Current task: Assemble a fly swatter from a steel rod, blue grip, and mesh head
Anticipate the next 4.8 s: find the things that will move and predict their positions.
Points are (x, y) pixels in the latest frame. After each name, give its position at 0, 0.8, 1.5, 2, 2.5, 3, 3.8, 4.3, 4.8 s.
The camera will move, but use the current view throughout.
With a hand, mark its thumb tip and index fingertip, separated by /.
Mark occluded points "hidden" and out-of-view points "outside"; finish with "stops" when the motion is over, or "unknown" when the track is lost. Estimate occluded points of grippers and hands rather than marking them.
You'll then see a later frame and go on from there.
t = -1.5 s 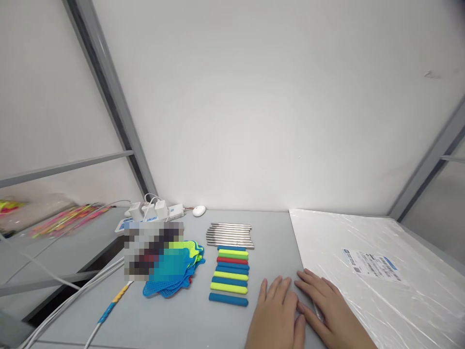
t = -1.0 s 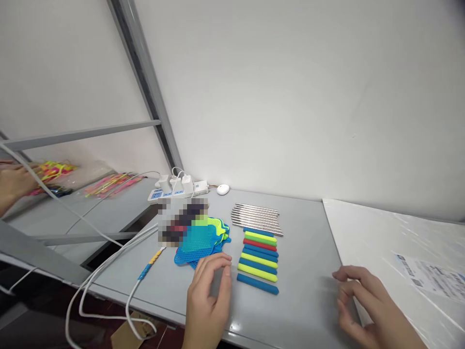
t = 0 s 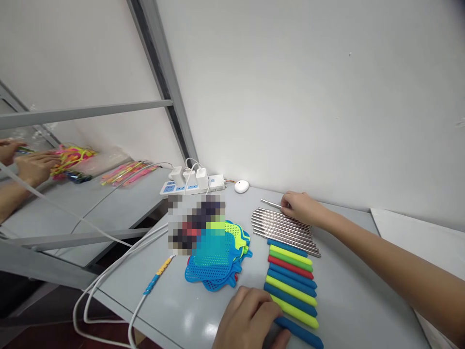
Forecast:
blue handle grip: (298, 331) (292, 323) outside outside (355, 335) outside outside outside outside
telescopic steel rod: (282, 207) outside outside outside outside outside outside outside outside
left hand: (280, 325)/(280, 317) (271, 316)/(278, 322) unknown
right hand: (283, 207)/(285, 210) outside outside outside outside outside outside outside outside

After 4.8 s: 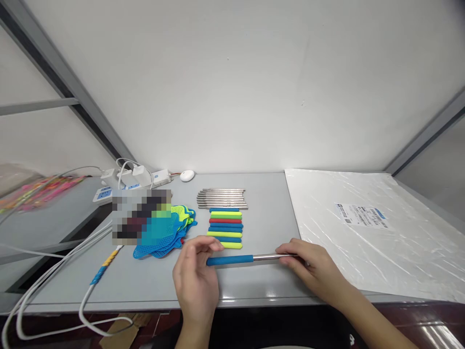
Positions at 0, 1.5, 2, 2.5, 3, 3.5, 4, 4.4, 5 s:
blue handle grip: (230, 260) (252, 256) (207, 270) (159, 284) (146, 293) (148, 288) (179, 279) (208, 271) (252, 262)
telescopic steel rod: (270, 257) (271, 257) (224, 248) (146, 257) (124, 268) (128, 268) (178, 248) (228, 245) (270, 244)
blue mesh swatter head: (158, 231) (158, 231) (158, 231) (158, 231) (159, 241) (166, 243) (217, 223) (315, 197) (319, 200)
left hand: (194, 245)/(211, 242) (260, 241)/(262, 239) (220, 267)/(223, 266) (145, 263)/(163, 258) (126, 276)/(147, 283) (133, 271)/(150, 276) (174, 264)/(189, 262) (223, 264)/(227, 257) (262, 263)/(265, 256)
right hand: (284, 258)/(278, 257) (282, 262)/(276, 262) (288, 251)/(282, 234) (218, 262)/(207, 255) (158, 263)/(149, 238) (167, 262)/(161, 243) (240, 231)/(226, 226) (304, 224)/(306, 224) (316, 222)/(307, 236)

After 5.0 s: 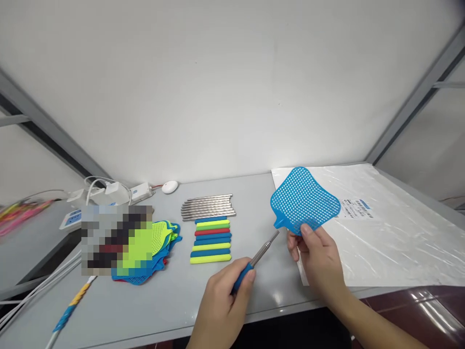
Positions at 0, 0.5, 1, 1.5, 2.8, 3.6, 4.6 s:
blue mesh swatter head: (304, 202) (306, 204) (318, 223) (316, 216) (309, 214) (312, 217) (306, 215)
left hand: (252, 277)/(255, 269) (251, 276)/(254, 269) (254, 279)/(257, 267) (255, 276)/(258, 267) (252, 276)/(254, 267) (254, 275)/(256, 267) (254, 269)/(257, 258)
right hand: (302, 226)/(295, 242) (301, 231)/(297, 249) (298, 240)/(298, 245) (303, 235)/(317, 247) (303, 231)/(318, 245) (303, 236)/(319, 247) (290, 229)/(303, 247)

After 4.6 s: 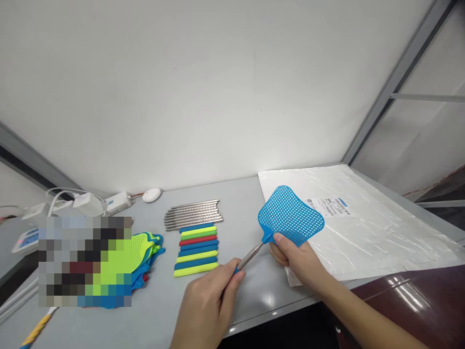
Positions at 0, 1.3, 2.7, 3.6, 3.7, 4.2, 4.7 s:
blue handle grip: (227, 283) (125, 290) outside outside outside outside outside
telescopic steel rod: (246, 260) (215, 258) (201, 261) (199, 262) (190, 267) (175, 268) (153, 264)
blue mesh swatter head: (290, 216) (317, 225) (326, 233) (326, 238) (322, 237) (312, 227) (295, 228)
left hand: (241, 275)/(244, 263) (115, 295)/(85, 287) (44, 293)/(73, 286) (115, 277)/(136, 272) (92, 285)/(117, 279) (68, 295)/(98, 286) (160, 255)/(179, 256)
right hand: (275, 232)/(288, 248) (277, 228)/(288, 250) (258, 227)/(276, 253) (241, 242)/(257, 272) (242, 240)/(259, 270) (256, 229)/(271, 256) (251, 230)/(267, 257)

